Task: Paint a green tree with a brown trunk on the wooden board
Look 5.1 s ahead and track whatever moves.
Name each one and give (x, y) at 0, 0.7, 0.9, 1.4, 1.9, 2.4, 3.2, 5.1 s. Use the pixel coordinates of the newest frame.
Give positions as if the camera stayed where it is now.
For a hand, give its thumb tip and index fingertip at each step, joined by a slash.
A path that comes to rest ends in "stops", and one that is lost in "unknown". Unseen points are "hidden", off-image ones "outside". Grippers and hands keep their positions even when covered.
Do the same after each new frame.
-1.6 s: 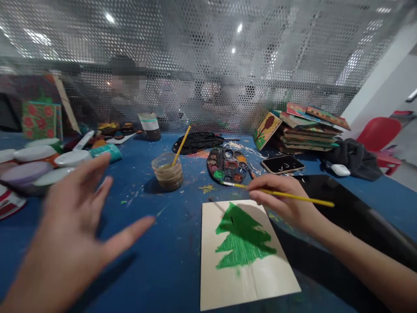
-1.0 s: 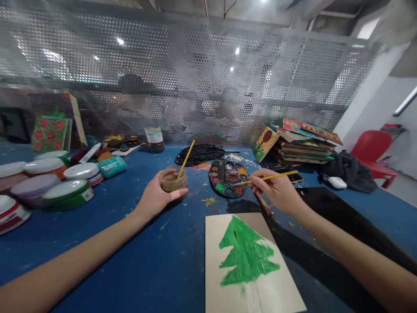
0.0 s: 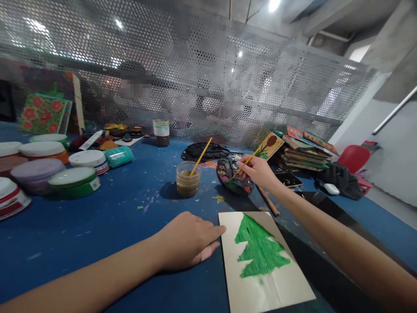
yellow paintbrush with green-stained tip: (246, 162) (272, 199) (275, 193) (281, 207) (276, 206) (280, 187) (293, 204) (306, 237)
right hand: (237, 163)/(240, 169) (257, 197)/(265, 213) (259, 194)/(265, 209) (259, 204)/(264, 216) (258, 202)/(264, 217) (263, 187)/(267, 200) (272, 205)/(281, 222) (278, 230)/(299, 257)

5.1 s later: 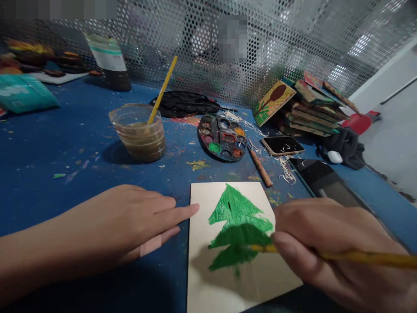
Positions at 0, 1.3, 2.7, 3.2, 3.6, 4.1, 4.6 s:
yellow paintbrush with green-stained tip: (329, 255) (339, 208) (238, 117) (242, 128) (296, 191) (343, 208) (326, 202)
left hand: (168, 220)/(200, 214) (166, 219)/(198, 215) (169, 233)/(193, 218) (167, 233)/(193, 218) (160, 224)/(195, 220) (159, 220)/(195, 215) (161, 219)/(196, 215)
right hand: (275, 239)/(302, 277) (267, 197)/(290, 223) (222, 110)/(230, 130) (229, 114)/(235, 134) (262, 179)/(278, 198) (282, 220)/(295, 240) (278, 211)/(289, 231)

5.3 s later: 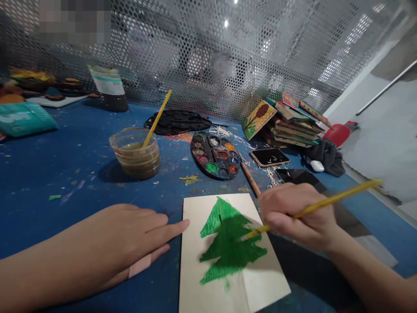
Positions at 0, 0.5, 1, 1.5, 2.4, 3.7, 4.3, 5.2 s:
yellow paintbrush with green-stained tip: (308, 210) (269, 194) (289, 193) (302, 212) (303, 228) (292, 190) (304, 209) (299, 228)
right hand: (262, 217)/(275, 236) (250, 190)/(267, 217) (255, 189)/(264, 211) (255, 213)/(264, 227) (255, 246)/(271, 261) (257, 194)/(268, 217) (253, 206)/(261, 221) (247, 218)/(253, 240)

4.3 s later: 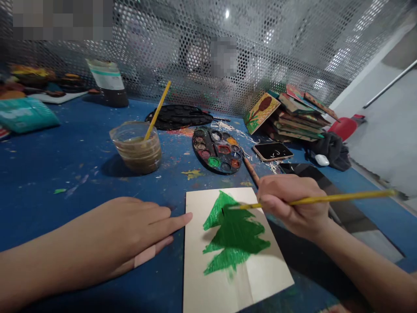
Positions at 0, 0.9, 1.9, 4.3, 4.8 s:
yellow paintbrush with green-stained tip: (308, 201) (303, 220) (304, 206) (309, 195) (326, 197)
left hand: (158, 225)/(194, 221) (166, 233)/(194, 226) (164, 231)/(194, 224) unknown
right hand: (255, 198)/(264, 214) (249, 209)/(255, 232) (250, 195)/(261, 220) (277, 207)/(285, 222) (271, 222)/(292, 230)

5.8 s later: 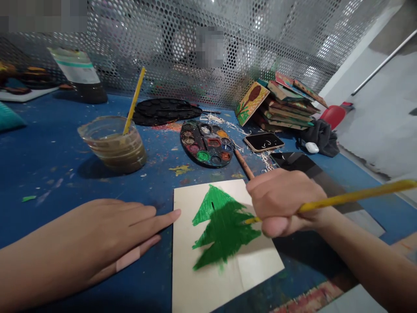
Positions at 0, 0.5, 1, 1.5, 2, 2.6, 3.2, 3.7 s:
yellow paintbrush with green-stained tip: (326, 203) (331, 217) (329, 227) (289, 248) (288, 248) (298, 187) (294, 275) hidden
left hand: (143, 230)/(181, 218) (143, 230)/(181, 217) (144, 228)/(181, 217) (151, 233)/(182, 223) (152, 237)/(180, 224) (151, 235)/(181, 222) stops
right hand: (272, 239)/(275, 237) (283, 262)/(286, 251) (294, 280)/(290, 253) (250, 289)/(262, 276) (251, 284)/(253, 276) (241, 199)/(260, 223) (242, 275)/(274, 262) unknown

